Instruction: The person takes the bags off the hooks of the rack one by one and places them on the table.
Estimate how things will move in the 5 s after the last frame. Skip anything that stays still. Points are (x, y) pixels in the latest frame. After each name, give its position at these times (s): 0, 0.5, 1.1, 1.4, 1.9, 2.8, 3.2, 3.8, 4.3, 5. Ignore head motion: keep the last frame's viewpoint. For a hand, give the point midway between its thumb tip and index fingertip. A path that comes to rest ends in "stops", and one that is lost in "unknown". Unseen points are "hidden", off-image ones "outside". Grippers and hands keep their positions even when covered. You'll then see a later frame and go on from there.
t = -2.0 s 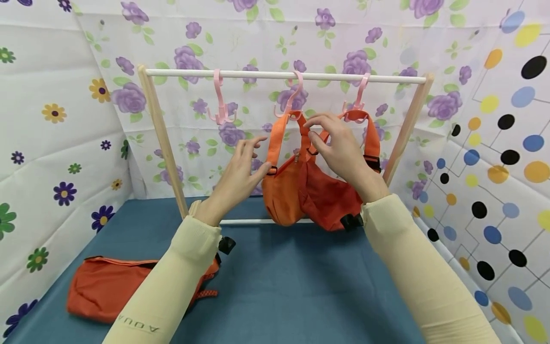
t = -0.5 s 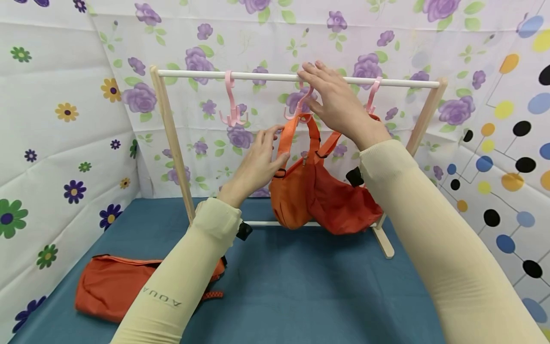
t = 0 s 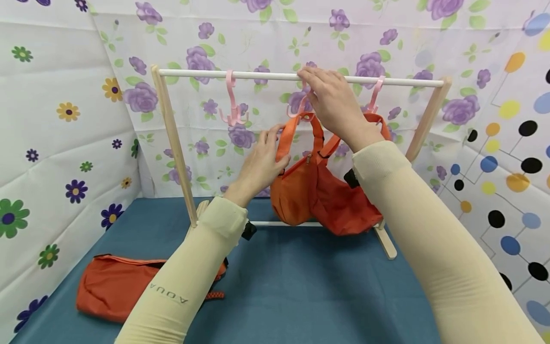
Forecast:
bright orange crescent bag: (291, 196) (288, 194) (293, 201) (290, 196) (293, 198) (286, 207) (280, 208) (270, 211) (265, 215) (264, 219)
left hand: (284, 141) (276, 135) (281, 134) (280, 128) (296, 114) (289, 120) (282, 121) (269, 125) (262, 124) (261, 127)
right hand: (298, 85) (298, 84) (297, 85) (297, 84) (300, 80) (299, 84) (299, 84) (300, 87) (305, 104) (307, 136)

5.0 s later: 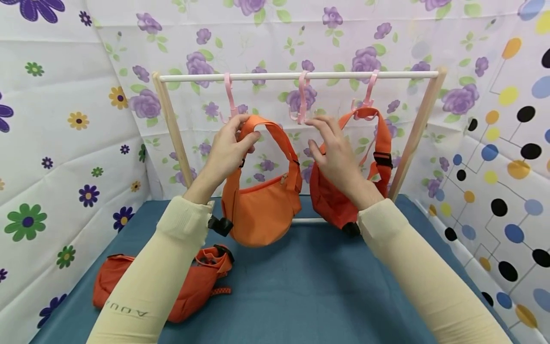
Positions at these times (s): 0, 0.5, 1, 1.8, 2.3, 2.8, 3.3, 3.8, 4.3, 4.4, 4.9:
bright orange crescent bag: (262, 215) (262, 220) (261, 227) (267, 236) (280, 248) (282, 265) (289, 282) (288, 291) (288, 295) stops
left hand: (257, 127) (258, 132) (257, 138) (246, 150) (242, 168) (243, 174) (249, 193) (251, 203) (250, 208) (251, 210) (250, 217)
right hand: (302, 133) (296, 158) (290, 176) (297, 190) (310, 195) (313, 210) (318, 227) (316, 234) stops

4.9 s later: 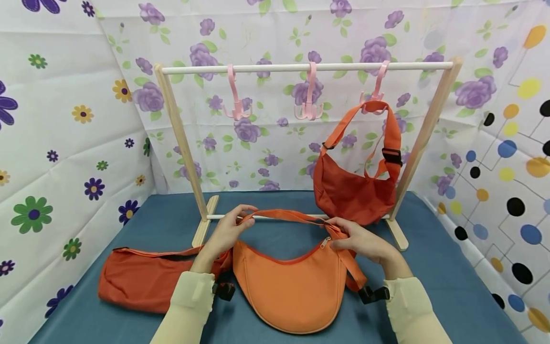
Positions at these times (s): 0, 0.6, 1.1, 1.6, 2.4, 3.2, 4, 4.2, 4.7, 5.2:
left hand: (254, 213) (252, 221) (252, 227) (254, 231) (255, 236) (257, 234) (260, 225) (262, 223) (271, 221) (284, 222)
right hand: (321, 232) (324, 234) (328, 240) (329, 243) (332, 246) (334, 247) (339, 240) (338, 236) (342, 224) (353, 209)

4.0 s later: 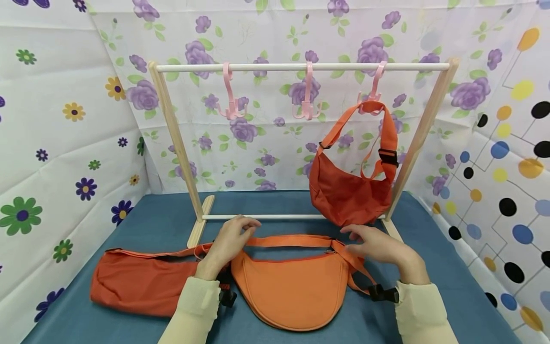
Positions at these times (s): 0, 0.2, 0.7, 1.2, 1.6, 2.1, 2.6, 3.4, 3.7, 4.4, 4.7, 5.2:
left hand: (256, 226) (259, 224) (267, 222) (280, 222) (291, 213) (296, 197) (300, 183) (308, 168) (310, 162) (317, 151) (318, 149) (320, 146)
right hand: (336, 240) (335, 236) (339, 225) (350, 209) (357, 199) (365, 178) (376, 154) (385, 123) (391, 109) (389, 88) (386, 81) (379, 72)

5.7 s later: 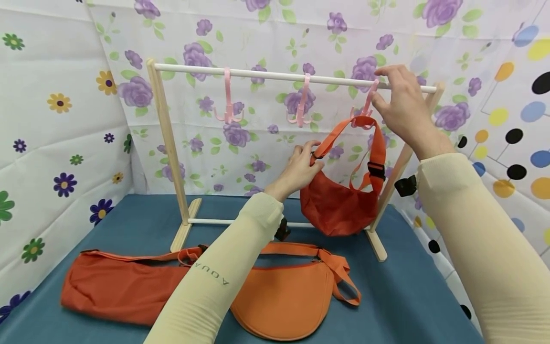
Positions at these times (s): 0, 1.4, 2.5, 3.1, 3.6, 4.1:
dark red-orange shoulder bag: (339, 207) (342, 212) (337, 199) (331, 200) (329, 197) (327, 198)
left hand: (318, 152) (323, 150) (341, 133) (343, 131) (341, 126) (340, 123)
right hand: (367, 84) (366, 88) (365, 88) (366, 88) (371, 86) (378, 97)

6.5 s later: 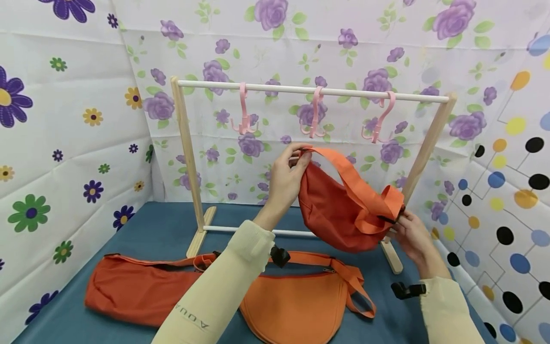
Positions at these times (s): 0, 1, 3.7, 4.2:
dark red-orange shoulder bag: (342, 215) (371, 249) (406, 303) (402, 301)
left hand: (308, 150) (303, 204) (343, 262) (343, 265)
right hand: (383, 206) (425, 213) (459, 271) unknown

